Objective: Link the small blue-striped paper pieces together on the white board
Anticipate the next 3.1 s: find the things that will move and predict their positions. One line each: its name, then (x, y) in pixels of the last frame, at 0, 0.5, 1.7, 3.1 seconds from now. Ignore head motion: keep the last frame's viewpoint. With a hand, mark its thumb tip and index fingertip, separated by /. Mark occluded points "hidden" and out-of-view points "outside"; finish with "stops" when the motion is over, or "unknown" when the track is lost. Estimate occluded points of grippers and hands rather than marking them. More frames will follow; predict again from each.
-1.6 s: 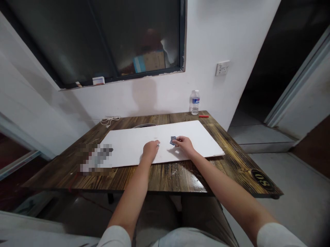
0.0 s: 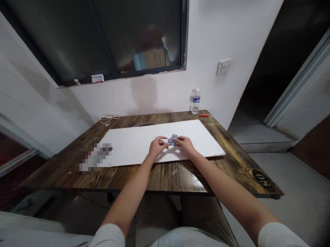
left hand: (170, 144)/(167, 139) (171, 144)/(167, 140) (160, 142)/(157, 137) (162, 148)/(164, 149)

